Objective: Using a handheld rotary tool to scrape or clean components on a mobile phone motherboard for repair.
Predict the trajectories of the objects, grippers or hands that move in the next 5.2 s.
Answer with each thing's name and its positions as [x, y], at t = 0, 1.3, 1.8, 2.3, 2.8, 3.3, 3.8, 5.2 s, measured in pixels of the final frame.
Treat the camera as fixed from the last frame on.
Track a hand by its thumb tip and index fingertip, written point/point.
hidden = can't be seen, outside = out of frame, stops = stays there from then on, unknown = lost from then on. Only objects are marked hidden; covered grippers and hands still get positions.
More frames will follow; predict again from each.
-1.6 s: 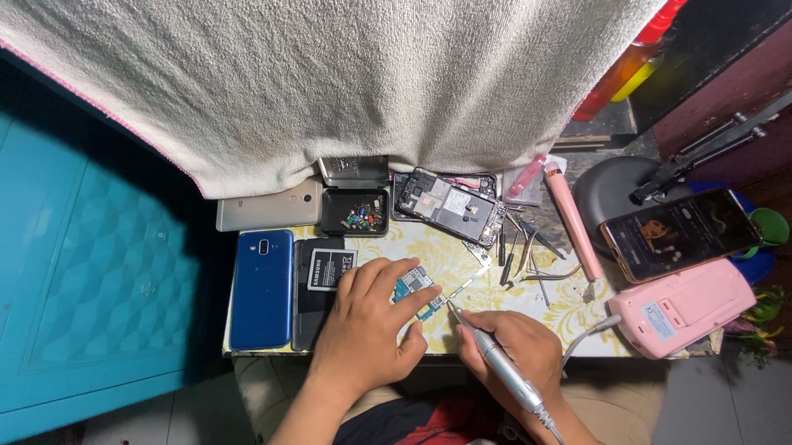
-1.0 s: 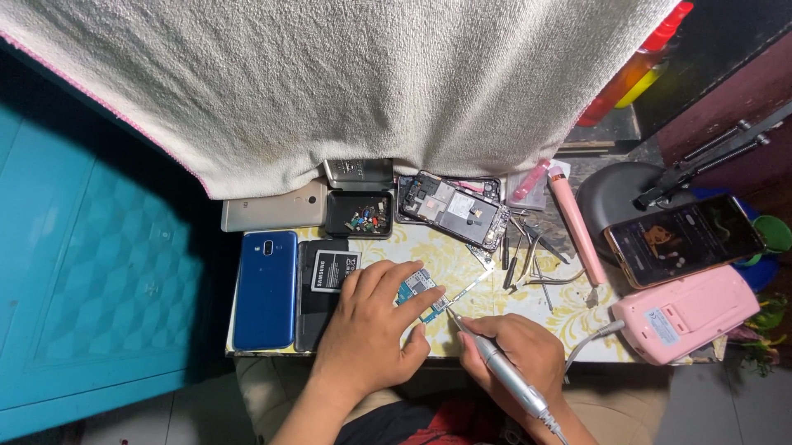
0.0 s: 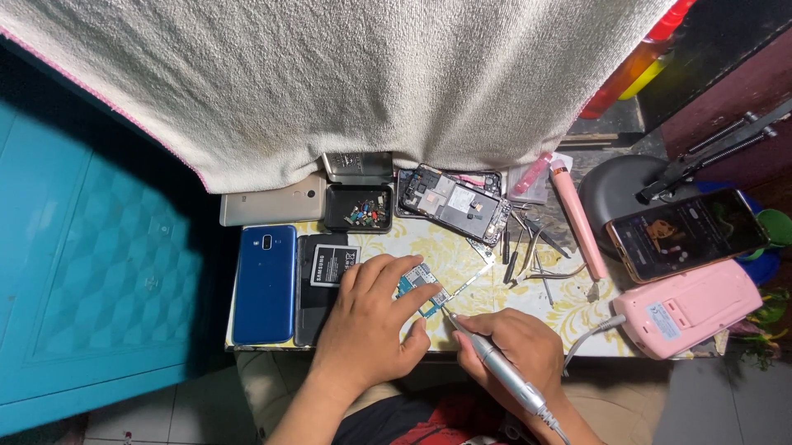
left hand: [420, 325]/[435, 290] [425, 325]/[439, 288] [426, 323]/[440, 290] [428, 322]/[443, 290] [426, 325]/[442, 283] [427, 323]/[441, 288] [428, 322]/[442, 289] [430, 320]/[418, 288]

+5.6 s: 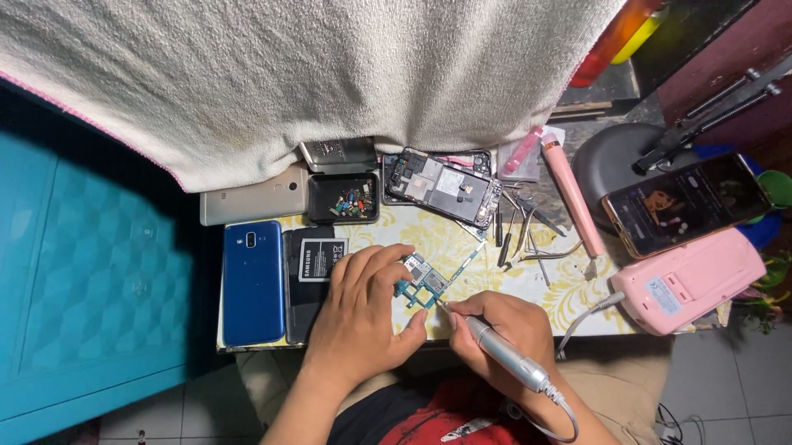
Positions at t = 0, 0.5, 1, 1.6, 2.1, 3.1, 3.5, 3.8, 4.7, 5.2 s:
silver handheld rotary tool: [499, 349] [500, 347] [502, 349] [502, 349] [501, 350] [505, 352] [506, 368] [498, 365] stops
left hand: [420, 311]/[404, 280] [421, 312]/[404, 281] [420, 310]/[404, 281] [421, 312]/[404, 281] [421, 312]/[405, 281] [418, 309]/[407, 278] [417, 312]/[432, 276] stops
right hand: [452, 317]/[454, 313] [452, 317]/[454, 312] [454, 318]/[454, 315] [453, 319]/[458, 317] [452, 318]/[455, 315] [454, 320]/[458, 319] [456, 333]/[462, 328] [451, 334]/[456, 322] [453, 334]/[466, 328] [453, 332]/[464, 326]

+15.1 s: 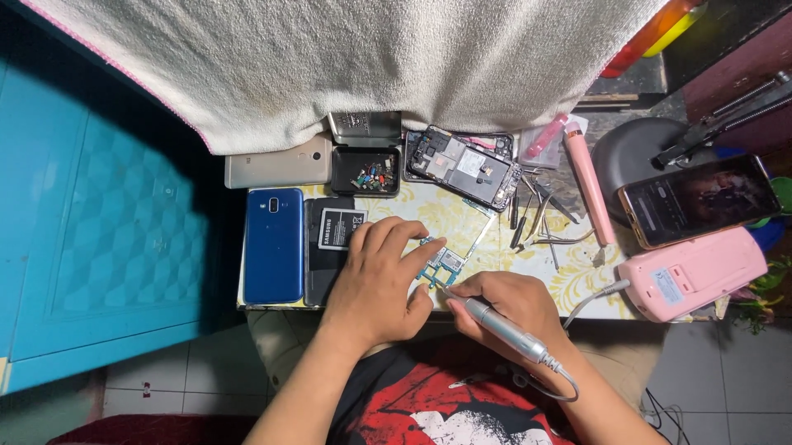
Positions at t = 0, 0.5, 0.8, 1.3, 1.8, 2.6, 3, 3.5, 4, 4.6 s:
silver handheld rotary tool: [497, 325] [495, 323] [511, 321] [524, 301] [520, 300] stops
left hand: [423, 290]/[440, 242] [425, 291]/[440, 243] [439, 293]/[440, 243] [443, 291]/[443, 243] [444, 291]/[444, 245] [445, 290]/[445, 245] stops
right hand: [452, 304]/[461, 294] [450, 304]/[459, 294] [461, 303]/[469, 291] [472, 281]/[480, 278] [471, 282]/[479, 277] [472, 283]/[481, 276] [474, 280]/[483, 278] [474, 285]/[482, 280] stops

